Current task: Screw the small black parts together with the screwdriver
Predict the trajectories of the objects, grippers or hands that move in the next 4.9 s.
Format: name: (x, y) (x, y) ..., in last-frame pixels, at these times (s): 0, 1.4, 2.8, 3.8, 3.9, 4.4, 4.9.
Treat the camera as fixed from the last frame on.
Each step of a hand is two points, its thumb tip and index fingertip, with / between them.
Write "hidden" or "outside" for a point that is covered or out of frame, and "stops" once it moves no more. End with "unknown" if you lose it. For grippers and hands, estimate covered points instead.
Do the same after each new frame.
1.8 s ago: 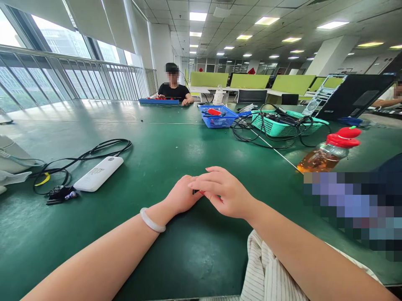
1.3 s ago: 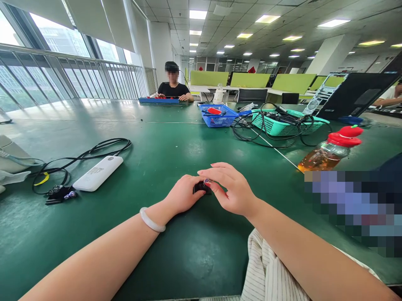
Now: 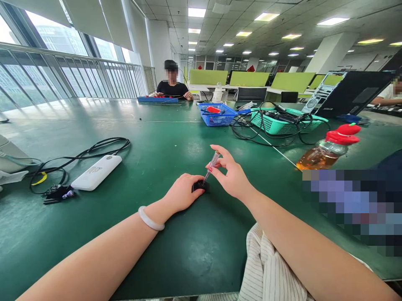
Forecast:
clear-handled screwdriver: (211, 166) (205, 173) (216, 164) stops
right hand: (210, 168)/(208, 147) (207, 177)/(195, 163) (218, 164)/(220, 149) (217, 162)/(215, 145) (218, 162)/(215, 144) (219, 162)/(216, 145) (215, 159)/(216, 144)

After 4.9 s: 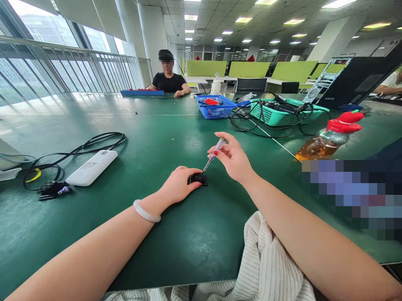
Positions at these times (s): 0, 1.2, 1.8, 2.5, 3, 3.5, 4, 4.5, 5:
clear-handled screwdriver: (213, 156) (206, 161) (216, 153) (217, 158) (214, 155) (214, 158) (214, 156) (216, 157) (216, 159)
right hand: (211, 151)/(213, 135) (207, 162)/(198, 149) (215, 150)/(217, 136) (217, 152)/(221, 146) (214, 152)/(217, 138) (215, 153)/(218, 142) (214, 153)/(215, 138) (215, 152)/(217, 141) (216, 151)/(219, 143)

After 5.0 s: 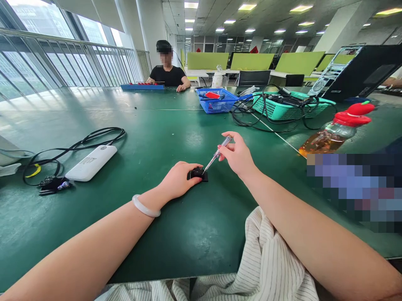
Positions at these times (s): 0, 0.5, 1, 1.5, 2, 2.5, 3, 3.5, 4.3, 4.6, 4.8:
clear-handled screwdriver: (217, 154) (217, 155) (220, 150) (220, 149) (212, 153) (216, 156) (214, 155) (205, 164) (210, 158) (219, 147) (219, 145)
left hand: (200, 177)/(204, 169) (199, 178)/(201, 166) (199, 178)/(197, 156) (200, 180)/(199, 157) (200, 180)/(202, 169) (200, 180)/(202, 168) (201, 181)/(202, 167) (202, 182)/(201, 175) (201, 181)/(203, 168) (193, 166)/(198, 154) (182, 164)/(188, 155)
right hand: (217, 146)/(220, 137) (216, 149)/(223, 145) (221, 143)/(229, 138) (221, 143)/(226, 132) (210, 154)/(208, 143) (216, 153)/(216, 140) (209, 154)/(208, 141) (200, 168)/(197, 158) (206, 160)/(207, 150) (217, 146)/(223, 136) (218, 144)/(222, 134)

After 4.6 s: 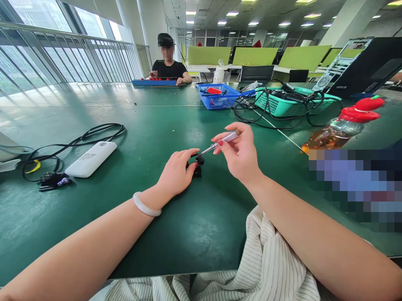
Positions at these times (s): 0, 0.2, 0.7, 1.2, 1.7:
left hand: (194, 163)/(198, 151) (182, 161)/(188, 152) (201, 167)/(197, 153) (209, 179)/(207, 164) (207, 180)/(208, 177)

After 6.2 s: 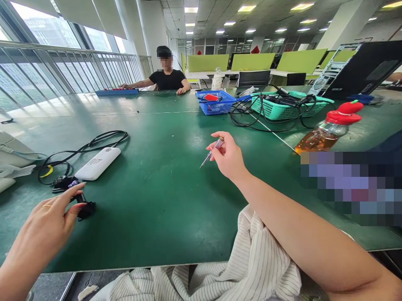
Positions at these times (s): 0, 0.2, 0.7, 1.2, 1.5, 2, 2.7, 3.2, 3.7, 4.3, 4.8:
small black plastic parts: (85, 208) (89, 205) (88, 209) (142, 193) (177, 182) (197, 169) stops
left hand: (79, 202)/(79, 185) (91, 205)/(97, 191) (89, 210)/(96, 195) unknown
right hand: (212, 149)/(211, 138) (212, 149)/(211, 137) (212, 149)/(211, 138) (212, 149)/(210, 136) (206, 154)/(201, 143) (206, 152)/(204, 139) (217, 142)/(220, 133) (213, 144)/(214, 134) (214, 142)/(216, 131) (216, 141)/(220, 131) (217, 140)/(222, 132)

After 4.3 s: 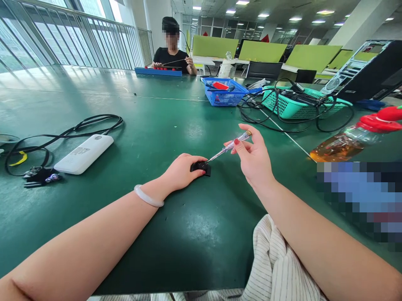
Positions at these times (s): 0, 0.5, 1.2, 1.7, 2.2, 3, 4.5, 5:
right hand: (232, 138)/(236, 127) (234, 137)/(238, 128) (235, 138)/(238, 135) (237, 140)/(240, 130) (234, 136)/(238, 128) (231, 141)/(235, 134) (235, 141)/(238, 138) (233, 140)/(235, 143)

